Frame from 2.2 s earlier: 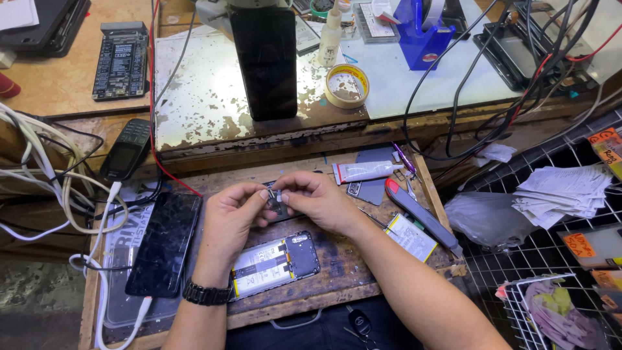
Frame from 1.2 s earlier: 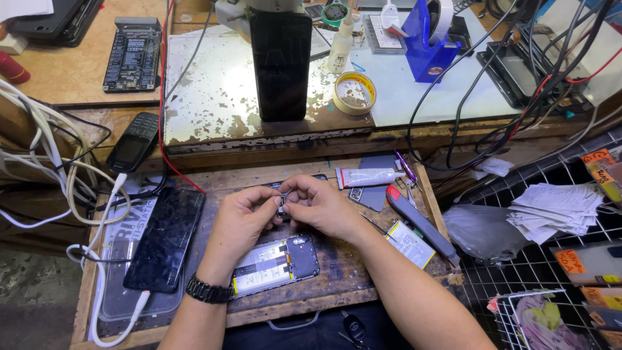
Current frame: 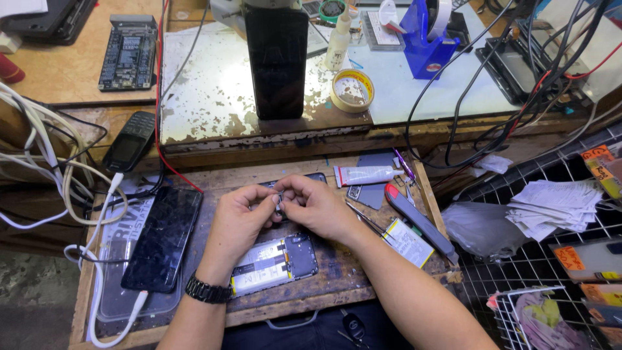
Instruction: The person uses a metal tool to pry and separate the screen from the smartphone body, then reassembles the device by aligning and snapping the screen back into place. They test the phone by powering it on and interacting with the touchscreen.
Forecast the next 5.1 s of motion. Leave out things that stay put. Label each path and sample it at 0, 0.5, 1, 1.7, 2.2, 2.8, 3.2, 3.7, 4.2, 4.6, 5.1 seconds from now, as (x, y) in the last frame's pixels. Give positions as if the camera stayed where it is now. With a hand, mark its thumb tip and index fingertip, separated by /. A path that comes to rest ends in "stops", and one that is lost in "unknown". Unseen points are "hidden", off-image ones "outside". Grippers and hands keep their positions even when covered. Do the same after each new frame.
black smartphone body: (272, 263) (272, 263) (272, 263) (276, 258) (269, 229) (223, 214) (221, 230) (221, 240) (227, 227) (240, 208) (246, 196)
dark phone back cover: (277, 196) (277, 196) (277, 196) (277, 196) (277, 196) (277, 196) (277, 196) (277, 194) (272, 194) (254, 193) (253, 194)
small SIM card tray: (279, 204) (285, 198) (334, 157) (329, 158) (309, 186) (313, 252) stops
left hand: (276, 197)/(281, 197) (278, 192)/(285, 188) (273, 244)/(264, 217) (280, 283)/(276, 252) (266, 235)/(265, 222) (215, 206)/(211, 192) (230, 235)/(218, 214) (227, 240)/(223, 220) (230, 226)/(234, 215) (248, 208)/(243, 197) (256, 204)/(250, 183)
right hand: (281, 204)/(273, 192) (287, 193)/(288, 187) (338, 153)/(342, 145) (332, 156)/(332, 148) (309, 189)/(309, 181) (314, 252)/(311, 242) (307, 251)/(309, 244) (301, 190)/(292, 172) (299, 182)/(295, 176) (283, 210)/(277, 192) (278, 236)/(260, 188)

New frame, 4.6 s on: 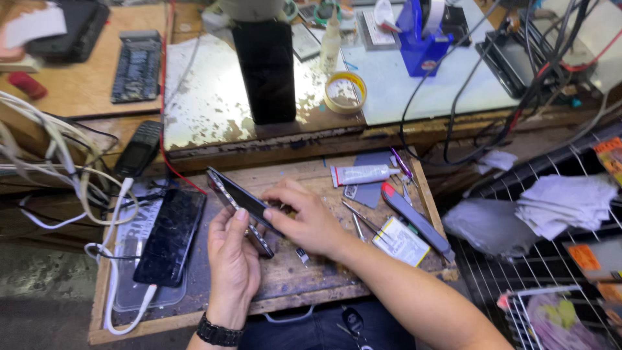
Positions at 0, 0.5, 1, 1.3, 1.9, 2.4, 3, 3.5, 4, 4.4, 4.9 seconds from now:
black smartphone body: (236, 214) (241, 203) (240, 196) (237, 200) (268, 210) (272, 212) (282, 216) (259, 194) (249, 205) (237, 219) (278, 214)
left hand: (239, 214)/(236, 204) (243, 209)/(240, 190) (251, 209)/(237, 189) (265, 213)/(231, 185) (291, 227)/(238, 193) (289, 229)/(241, 193) (287, 239)/(258, 196) (214, 214)/(226, 204) (198, 223)/(206, 206) (194, 233)/(186, 219) (250, 248)/(249, 236)
right hand: (270, 215)/(265, 197) (262, 240)/(245, 194) (261, 251)/(247, 194) (268, 243)/(256, 198) (292, 199)/(284, 180) (294, 197)/(283, 186) (293, 199)/(282, 186) (312, 167)/(297, 164) (299, 184)/(288, 179) (292, 203)/(283, 196) (311, 183)/(303, 176)

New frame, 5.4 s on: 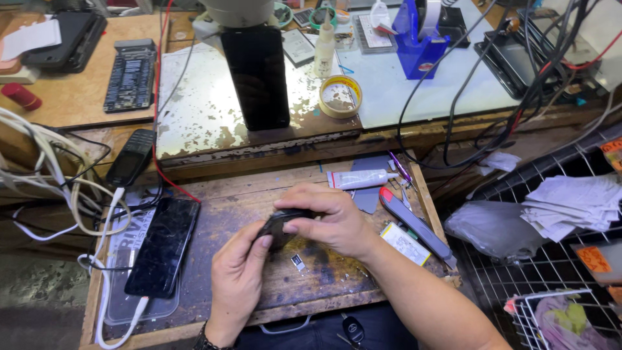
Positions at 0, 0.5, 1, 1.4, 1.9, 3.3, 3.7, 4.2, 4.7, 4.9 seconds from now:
black smartphone body: (282, 226) (281, 228) (273, 233) (269, 239) (266, 245) (246, 254) (239, 264) (246, 258) (259, 246) (258, 249)
left hand: (269, 237)/(271, 223) (265, 236)/(261, 222) (263, 243)/(258, 235) (261, 250)/(255, 243) (261, 253)/(254, 250) (233, 270)/(225, 251) (237, 270)/(233, 258) (238, 265)/(235, 257) (238, 257)/(235, 247) (248, 256)/(246, 248)
right hand: (290, 228)/(280, 207) (281, 234)/(275, 221) (279, 243)/(275, 230) (277, 249)/(273, 238) (275, 255)/(272, 244) (267, 248)/(251, 233) (260, 259)/(250, 252) (265, 257)/(255, 245) (282, 238)/(275, 230) (278, 246)/(270, 238)

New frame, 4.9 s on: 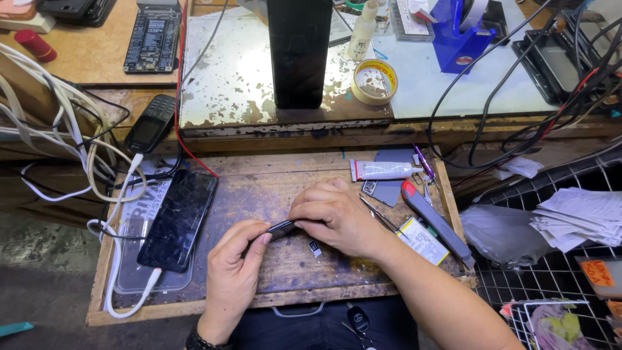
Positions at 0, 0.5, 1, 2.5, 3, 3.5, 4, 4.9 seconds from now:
black smartphone body: (280, 229) (288, 228) (299, 220) (312, 215) (319, 211) (306, 217) (306, 220) (291, 239)
left hand: (269, 236)/(267, 227) (268, 235)/(265, 230) (288, 225)/(285, 219) (298, 216)/(294, 213) (320, 219)/(318, 205) (284, 220)/(280, 208) (290, 232)/(282, 219) (271, 248)/(269, 236)
right hand: (301, 229)/(294, 220) (309, 223)/(302, 212) (311, 213)/(306, 209) (335, 203)/(323, 193) (336, 209)/(327, 199) (331, 206)/(316, 193) (332, 216)/(328, 203) (318, 240)/(312, 228)

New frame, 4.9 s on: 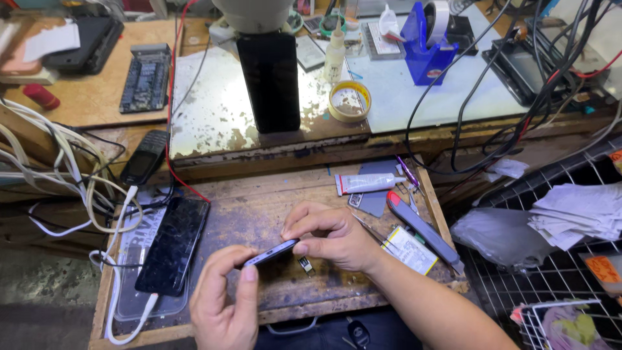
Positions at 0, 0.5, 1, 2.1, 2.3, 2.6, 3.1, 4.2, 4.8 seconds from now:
black smartphone body: (271, 254) (279, 259) (280, 258) (276, 263) (281, 258) (285, 249) (296, 215) (270, 226) (261, 233)
left hand: (252, 264)/(249, 252) (282, 264)/(275, 255) (278, 264)/(273, 259) (260, 278)/(254, 266) (269, 272)/(264, 263) (281, 258)/(276, 244) (290, 220)/(291, 208) (284, 215)/(282, 214) (285, 223)/(279, 223)
right hand: (298, 253)/(291, 241) (300, 256)/(286, 246) (294, 259)/(291, 253) (294, 258)/(281, 247) (299, 262)/(285, 250) (301, 242)/(291, 233) (312, 213)/(303, 201) (303, 212)/(293, 204) (304, 215)/(298, 209)

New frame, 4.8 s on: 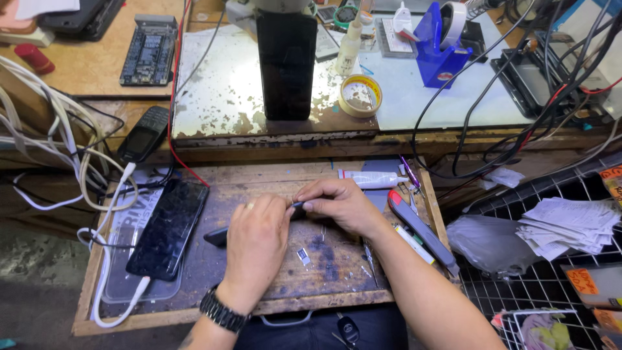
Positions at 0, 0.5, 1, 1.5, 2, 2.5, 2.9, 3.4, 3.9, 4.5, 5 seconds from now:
black smartphone body: (264, 221) (268, 219) (269, 219) (250, 229) (241, 231) (250, 225) (260, 213) (269, 216) (267, 216) (257, 222) (253, 227)
left hand: (292, 212)/(286, 212) (261, 224)/(258, 222) (265, 224)/(261, 224) (229, 240)/(226, 235) (230, 238)/(225, 233) (233, 238)/(223, 220) (234, 220)/(238, 210) (260, 225)/(255, 213) (264, 223)/(260, 219) (240, 234)/(237, 225) (238, 237)/(232, 233)
right hand: (308, 207)/(302, 200) (299, 211)/(294, 204) (280, 219)/(276, 213) (282, 221)/(279, 214) (269, 232)/(251, 223) (280, 218)/(273, 208) (278, 218)/(271, 203) (290, 209)/(284, 199) (280, 217)/(274, 210) (282, 213)/(277, 205) (277, 217)/(275, 210)

